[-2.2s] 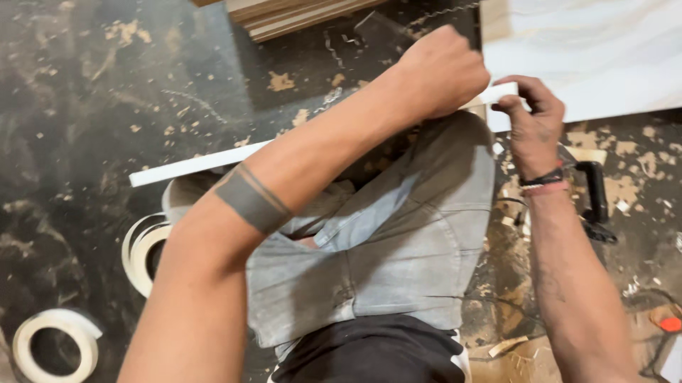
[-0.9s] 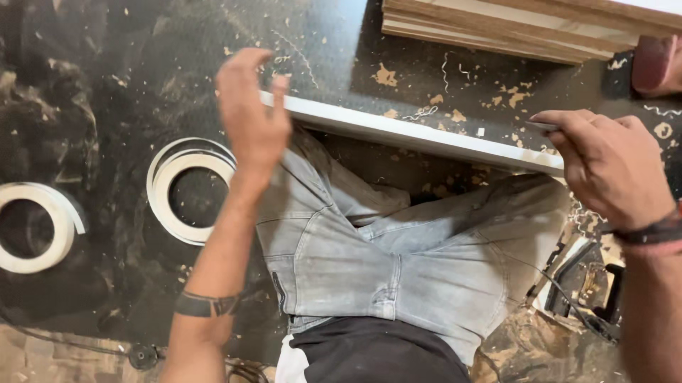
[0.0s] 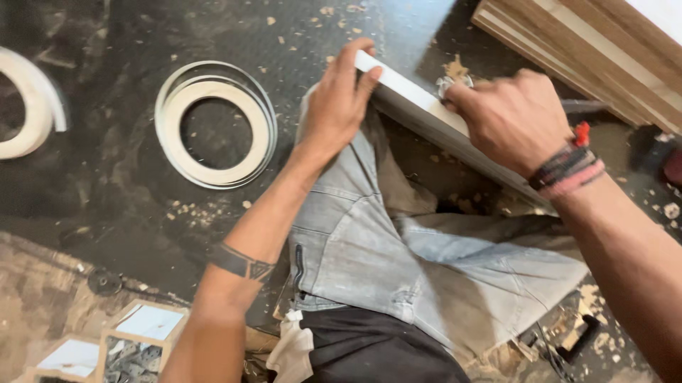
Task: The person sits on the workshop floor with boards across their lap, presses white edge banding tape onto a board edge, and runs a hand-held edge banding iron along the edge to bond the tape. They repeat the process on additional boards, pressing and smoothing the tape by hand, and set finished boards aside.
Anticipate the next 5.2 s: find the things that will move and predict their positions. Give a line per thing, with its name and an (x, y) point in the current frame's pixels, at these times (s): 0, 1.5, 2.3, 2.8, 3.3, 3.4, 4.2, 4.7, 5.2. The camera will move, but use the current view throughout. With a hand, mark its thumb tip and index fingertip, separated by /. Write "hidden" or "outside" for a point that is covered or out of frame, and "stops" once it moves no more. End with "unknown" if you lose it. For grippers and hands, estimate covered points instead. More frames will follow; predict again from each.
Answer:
short white marble-patterned board: (437, 122) outside outside stops
long white marble-patterned board: (661, 17) (661, 17) (661, 17) (661, 17) outside outside (635, 157) (537, 183) (582, 201)
roll of white edge banding tape: (215, 128) (215, 128) (215, 128) (224, 111) (234, 82) (233, 81) (239, 122) (274, 163) (345, 227)
flat metal trimming blade: (570, 106) (642, 281) (541, 264) hidden hidden hidden hidden hidden hidden
left hand: (377, 68)/(365, 41) (538, 232)/(577, 205) (398, 154)/(404, 135) (263, 115)/(262, 90) (264, 136)/(261, 117) (265, 137)/(262, 118) (274, 126)/(268, 111) (300, 90)/(294, 63) (423, 149)/(443, 114)
right hand: (464, 101)/(460, 100) (596, 261)/(607, 245) (534, 240)/(542, 243) unknown

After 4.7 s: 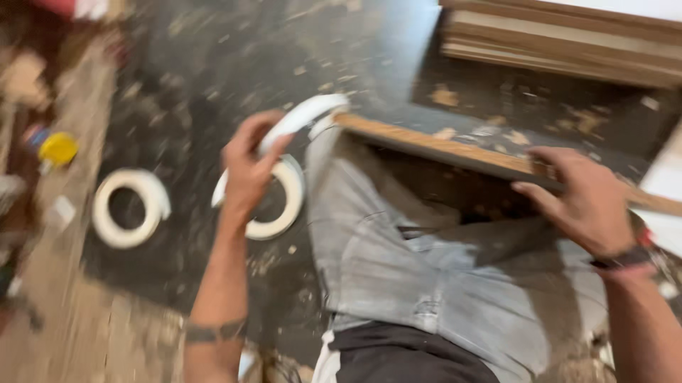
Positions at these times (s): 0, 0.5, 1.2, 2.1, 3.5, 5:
long white marble-patterned board: (485, 163) (470, 163) (521, 168) (565, 178) (495, 164) (444, 146)
roll of white edge banding tape: (264, 194) (267, 206) (302, 200) (374, 216) (314, 203) (294, 194)
black-handled electric iron: outside outside outside outside outside (620, 174)
left hand: (286, 144)/(279, 127) (356, 156)/(363, 127) (426, 146)/(445, 130) (647, 215)/(659, 207) (646, 210)/(654, 199) (520, 167)/(513, 157)
right hand: (517, 186)/(533, 150) (513, 186)/(511, 151) (629, 201)/(626, 184) outside outside (638, 123)/(653, 145)

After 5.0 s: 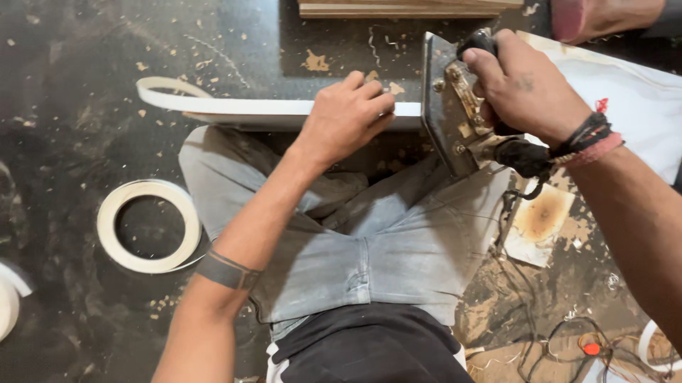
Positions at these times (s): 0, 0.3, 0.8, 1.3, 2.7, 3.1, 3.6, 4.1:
long white marble-patterned board: (309, 117) (352, 119) (365, 118) (362, 120) (337, 142) (337, 142) (337, 142) (338, 134)
roll of white edge banding tape: (149, 226) (143, 228) (152, 226) (143, 227) (108, 234) (109, 234) (128, 229) (151, 223)
black-handled electric iron: (464, 104) (414, 101) (595, 114) (493, 103) (193, 107) (180, 108) stops
left hand: (391, 117)/(383, 109) (353, 116)/(341, 108) (349, 117)/(340, 114) (340, 116)/(331, 112) (209, 92)/(209, 91) (204, 89)/(200, 89) (165, 106)/(160, 108) (220, 110)/(213, 78)
right hand: (468, 52)/(485, 69) (412, 52)/(433, 64) (625, 69)/(625, 75) (503, 59)/(512, 68) (180, 31)/(203, 33) (174, 26)/(201, 31) (174, 24)/(204, 30) (174, 33)/(202, 32)

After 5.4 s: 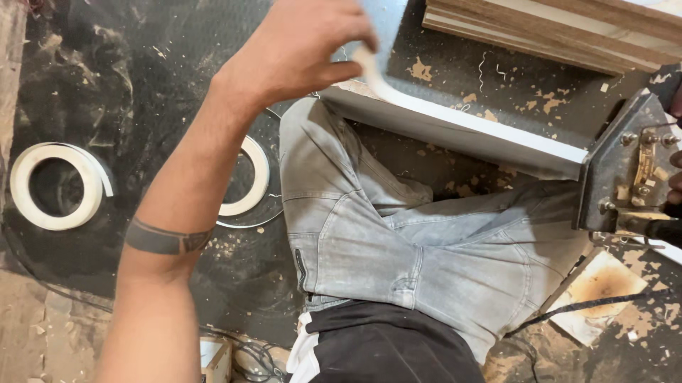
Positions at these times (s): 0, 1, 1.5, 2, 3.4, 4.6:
long white marble-patterned board: (469, 136) (532, 148) (497, 141) (485, 141) (464, 130) (492, 138)
black-handled electric iron: (634, 165) (621, 300) (633, 294) stops
left hand: (353, 72)/(359, 51) (491, 162)/(511, 130) (525, 158)/(529, 142) (523, 160)/(525, 144) (507, 151)/(533, 107) (497, 127)/(507, 92)
right hand: (639, 140)/(636, 151) (632, 266)/(648, 267) (615, 185)/(627, 176) (634, 196)/(627, 177) (596, 175)/(613, 157) (659, 197)/outside

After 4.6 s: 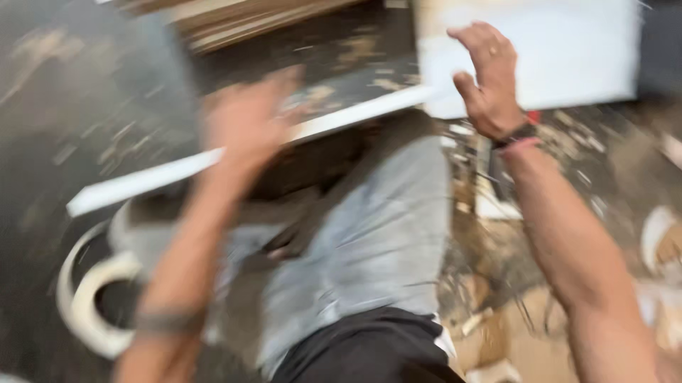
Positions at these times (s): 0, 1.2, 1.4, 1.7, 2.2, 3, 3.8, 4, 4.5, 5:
long white marble-patterned board: (282, 138) (285, 140) (275, 140) (269, 138) (283, 134) (270, 140) (279, 134) (282, 133) (282, 133) (271, 134)
left hand: (297, 113)/(284, 77) (165, 139)/(163, 131) (168, 134)/(165, 128) (172, 134)/(165, 128) (186, 130)/(169, 110) (196, 171)/(155, 133) (191, 175)/(157, 139) (192, 174)/(159, 138) (194, 172)/(161, 141) (201, 171)/(163, 141)
right hand: (461, 82)/(463, 44) (549, 80)/(540, 81) (417, 40)/(418, 50) (233, 119)/(233, 88) (390, 111)/(387, 42) (345, 132)/(328, 60) (471, 4)/outside (473, 38)/(456, 43) (465, 52)/(475, 57) (353, 54)/(357, 61)

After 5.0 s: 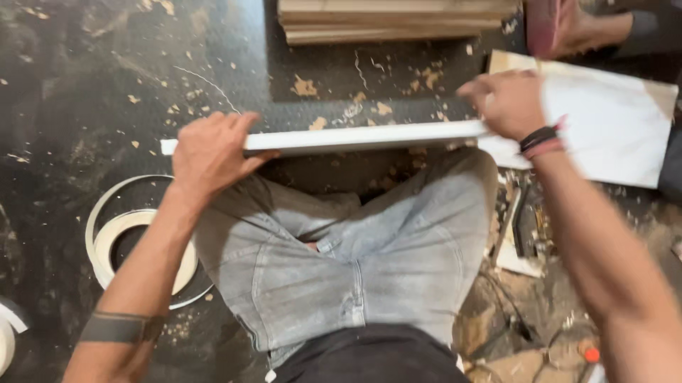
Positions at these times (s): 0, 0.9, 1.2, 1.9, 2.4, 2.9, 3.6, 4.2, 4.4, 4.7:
long white marble-patterned board: (346, 138) (345, 143) (345, 142) (358, 141) (348, 144) (348, 144) (367, 141) (383, 143) (392, 145) (349, 153)
flat metal trimming blade: hidden hidden hidden hidden (514, 191) (444, 192) (267, 79) (281, 100) (295, 95) (440, 87)
left hand: (275, 154)/(252, 117) (270, 163)/(252, 103) (319, 160)/(308, 112) (344, 124)/(326, 82) (377, 194)/(371, 163) (437, 202)/(457, 174) (337, 130)/(341, 127) (352, 135)/(359, 131) (375, 135)/(373, 132) (497, 134)/(490, 130)
right hand: (444, 89)/(442, 96) (461, 198)/(463, 196) (425, 221)/(426, 220) (442, 204)/(442, 204) (511, 201)/(510, 199) (436, 225)/(435, 204) (529, 123)/(509, 119) (524, 134)/(504, 132) (527, 133)/(505, 131) (512, 135)/(510, 114)

